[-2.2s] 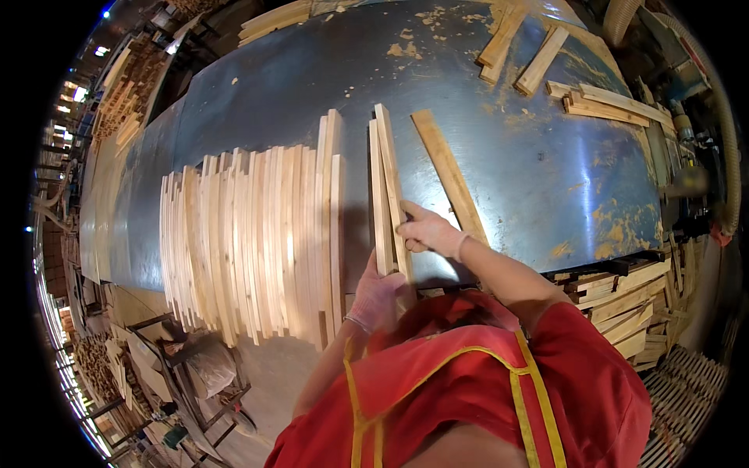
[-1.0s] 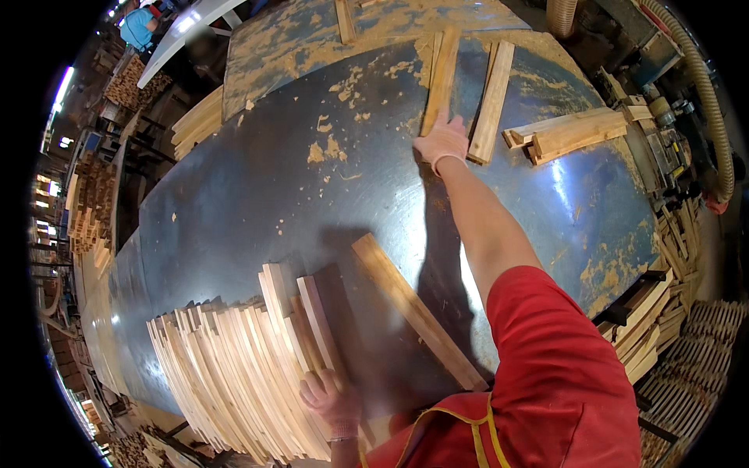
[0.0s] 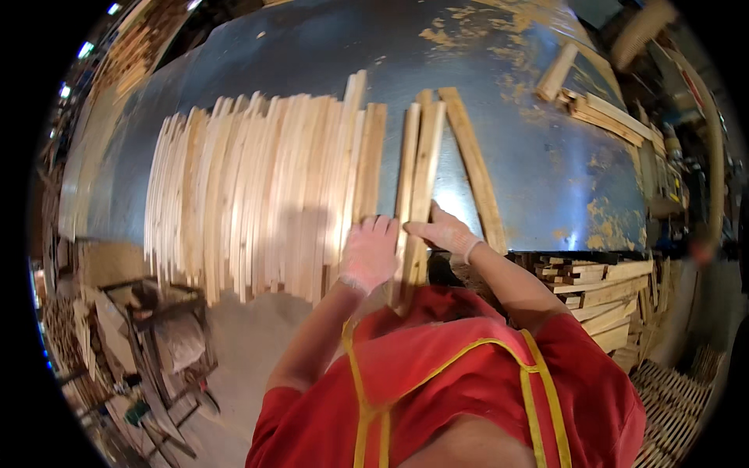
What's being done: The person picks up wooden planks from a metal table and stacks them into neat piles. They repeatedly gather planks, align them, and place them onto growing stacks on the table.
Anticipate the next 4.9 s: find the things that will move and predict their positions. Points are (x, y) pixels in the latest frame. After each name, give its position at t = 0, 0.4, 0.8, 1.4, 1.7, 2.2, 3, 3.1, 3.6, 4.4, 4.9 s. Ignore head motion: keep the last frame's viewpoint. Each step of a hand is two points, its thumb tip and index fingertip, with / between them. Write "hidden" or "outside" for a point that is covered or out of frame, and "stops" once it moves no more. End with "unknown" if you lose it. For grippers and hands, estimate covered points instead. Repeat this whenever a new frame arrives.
small bunch of pale planks: (367, 193) (346, 172) (346, 172) (346, 172) (346, 172) (346, 172) (346, 172) (346, 172) (346, 172) hidden hidden
pair of tan planks: (419, 193) (368, 180) (368, 174) (368, 174) (368, 174) (368, 174) (368, 174) (368, 174) (368, 174) hidden hidden
pair of pale planks: (557, 71) (557, 71) (557, 65) (527, 114) (474, 164) (397, 176) (391, 177) (391, 177) (391, 177) hidden hidden
flat tan plank: (477, 167) (477, 167) (477, 167) (477, 167) (460, 170) (385, 174) (380, 176) (380, 176) (380, 176) hidden hidden
short wooden plank: hidden (597, 141) (597, 141) (597, 141) (597, 141) (597, 141) (578, 141) (563, 127) (531, 155) (495, 133) (454, 164)
two overlapping wooden planks: hidden hidden hidden (597, 103) (597, 103) (597, 103) (546, 104) (547, 118) (500, 161) (418, 200) hidden
wide bundle of aligned planks: hidden hidden hidden hidden hidden hidden hidden hidden hidden (377, 208) (406, 193)
left hand: (392, 249)/(390, 229) (376, 235)/(357, 200) (372, 226)/(361, 190) (375, 222)/(365, 187) (380, 212)/(367, 178) (401, 214)/(393, 178) (469, 169)/(461, 145) (480, 202)/(474, 177) (464, 258)/(464, 245) (281, 310)/(283, 310) (355, 240)/(336, 243)
right hand: (406, 232)/(417, 211) (379, 226)/(382, 199) (529, 84)/(546, 90) (525, 186)/(536, 166) (479, 245)/(502, 207) (434, 221)/(438, 194) (562, 141)/(570, 143) (548, 127)/(561, 132) (510, 186)/(515, 168) (482, 165)/(496, 145) (456, 179)/(457, 163)

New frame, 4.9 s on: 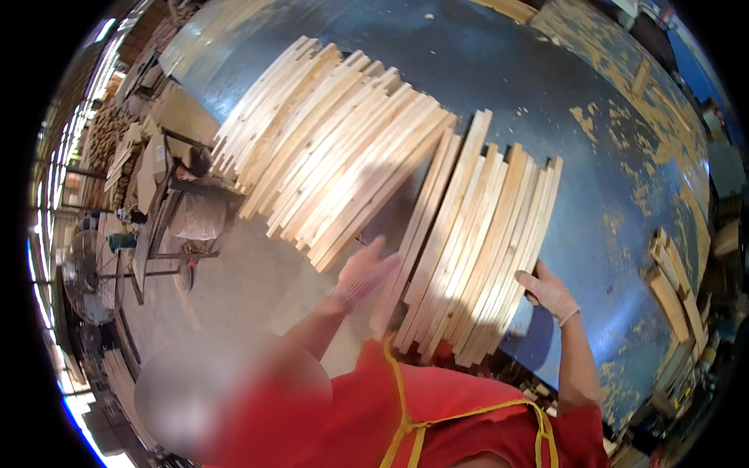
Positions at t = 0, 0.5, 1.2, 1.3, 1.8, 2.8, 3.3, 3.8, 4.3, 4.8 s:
wide bundle of aligned planks: (470, 248) (490, 232) (464, 249) (456, 242) (439, 235) (426, 228) (359, 152) stops
single long plank: hidden hidden hidden hidden hidden hidden hidden (551, 178) (560, 160) (552, 155)
left hand: (400, 259)/(384, 248) (461, 222)/(433, 184) (400, 203)/(411, 178) (397, 203)/(408, 179) (348, 222)/(339, 198) (329, 260)/(334, 265) (292, 227)/(315, 233) (261, 171)/(264, 169) (369, 203)/(371, 169) (359, 201)/(358, 169)
right hand: (518, 271)/(529, 255) (539, 250)/(550, 231) (497, 290)/(514, 262) (498, 286)/(517, 261) (481, 283)/(506, 268) (457, 247)/(460, 256) (487, 281)/(499, 258) (491, 300)/(502, 295) (558, 186)/(573, 156) (561, 216)/(554, 214)

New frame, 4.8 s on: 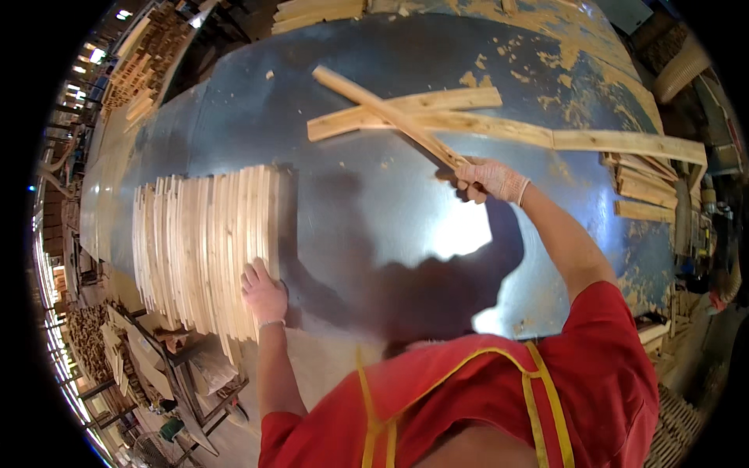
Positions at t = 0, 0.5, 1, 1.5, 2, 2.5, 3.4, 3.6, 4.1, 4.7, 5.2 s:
single long plank: (396, 121) (332, 210) (246, 247) (246, 247) hidden hidden hidden hidden hidden hidden hidden
pair of long planks: (410, 115) (410, 115) (386, 106) (438, 124) (278, 220) (263, 210) hidden hidden hidden hidden hidden
loose bundle of planks: (644, 181) (644, 181) (644, 181) (644, 181) (644, 181) (644, 181) (632, 167) (582, 145) (450, 150) (433, 161) (437, 147)
left hand: (276, 285)/(255, 262) (356, 244)/(336, 226) (234, 299)/(216, 284) (301, 293)/(287, 262) (286, 240)/(275, 225) (331, 193)/(321, 161) (608, 138)/(601, 134) (554, 170)/(541, 145) (388, 253)/(384, 228) (400, 235)/(395, 194) (432, 174)/(406, 121)
right hand: (451, 172)/(447, 171) (356, 320)/(359, 284) (403, 118)/(403, 89) (438, 146)/(441, 118) (347, 284)/(353, 249) (620, 251)/(628, 259) (648, 162)/(644, 167) (579, 144)/(594, 138) (472, 189)/(516, 155) (427, 174)/(456, 144) (466, 148)/(490, 133)

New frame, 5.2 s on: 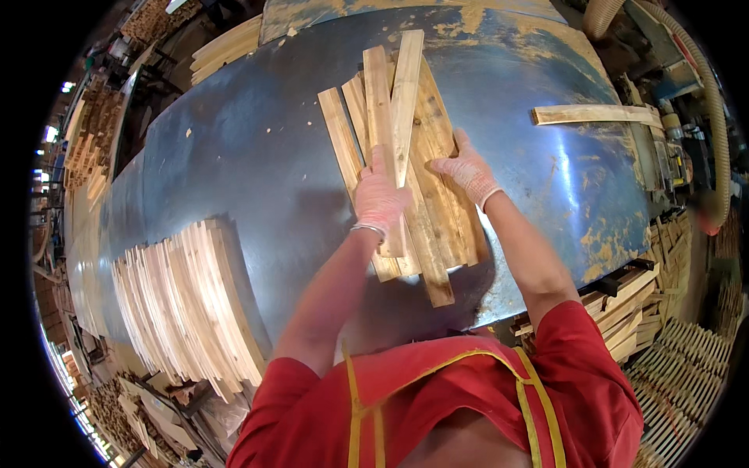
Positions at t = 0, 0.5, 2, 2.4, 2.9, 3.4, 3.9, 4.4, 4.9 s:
loose bundle of planks: (406, 170) (361, 221) (356, 247) (315, 297) (290, 314) (306, 297) (318, 289) (297, 287) (258, 274)
left hand: (407, 192)/(372, 148) (315, 292)/(311, 255) (344, 273)/(353, 254) (302, 295)/(321, 284) (282, 330)/(266, 315) (324, 331)/(287, 310) (348, 321)/(308, 300) (279, 330)/(268, 320) (297, 332)/(276, 312)
right hand: (432, 162)/(451, 141) (340, 243)/(355, 219) (389, 239)/(373, 236) (341, 292)/(344, 264) (347, 302)/(364, 259) (366, 279)/(372, 248) (357, 281)/(359, 247) (304, 328)/(307, 302) (343, 297)/(342, 248)

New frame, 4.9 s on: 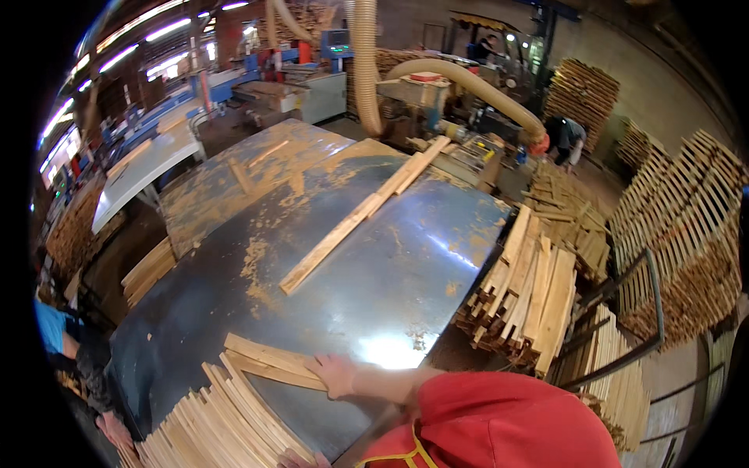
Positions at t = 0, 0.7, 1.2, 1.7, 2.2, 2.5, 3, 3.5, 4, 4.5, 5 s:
loose bundle of planks: (269, 380) (298, 395) (279, 375) (279, 375) (279, 375) (279, 375) (279, 375) (279, 375) (279, 375) (279, 375) hidden
long wooden plank: (328, 246) (328, 246) (328, 246) (383, 213) (397, 172) (394, 205) (380, 283) (381, 347) (317, 416) (317, 416) hidden
long wooden plank: (398, 181) (398, 181) (398, 181) (398, 181) (427, 194) (410, 219) (391, 292) (387, 350) (323, 412) (323, 412) hidden
short pale plank: (424, 164) (424, 164) (424, 164) (424, 164) (442, 136) (427, 158) (404, 220) (382, 237) (382, 237) (381, 275) (326, 370)
left hand: (324, 450)/(297, 441) (348, 443)/(330, 441) (328, 436)/(301, 430) (341, 270)/(333, 263) (405, 233)/(396, 218) (392, 281)/(383, 263) (387, 356)/(376, 344) (411, 401)/(382, 388) (389, 441)/(353, 433) outside outside
right hand: (343, 392)/(324, 357) (341, 430)/(343, 411) (353, 325)/(348, 319) (455, 200)/(459, 204) (433, 182)/(432, 188) (420, 203)/(415, 208) (396, 270)/(396, 282) (365, 378)/(365, 373) (332, 367)/(332, 363) (393, 290)/(391, 275) (333, 376)/(330, 364)

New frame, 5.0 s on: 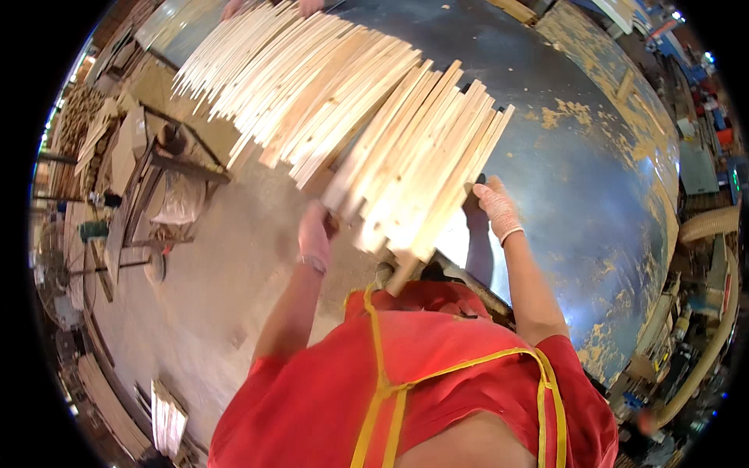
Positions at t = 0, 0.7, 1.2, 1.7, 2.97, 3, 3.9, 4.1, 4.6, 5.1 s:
short pale plank: (474, 175) (506, 181) hidden hidden hidden hidden hidden hidden hidden hidden
wide bundle of aligned planks: (424, 164) (467, 163) (537, 58) (443, 165) (355, 116) (352, 111) (432, 296) (432, 296) hidden hidden
left hand: (324, 209)/(331, 211) (434, 149)/(409, 138) (491, 21)/outside (388, 145)/(397, 126) (265, 155)/(262, 155) (258, 150)/(250, 150) (420, 152)/(442, 123) (490, 274)/(529, 261) (528, 357)/(553, 350) (571, 390)/(584, 384)
right hand: (475, 185)/(480, 179) (494, 165)/(502, 167) (611, 80)/(619, 69) (484, 213)/(497, 188) (372, 143)/(399, 153) (368, 139)/(388, 147) unknown

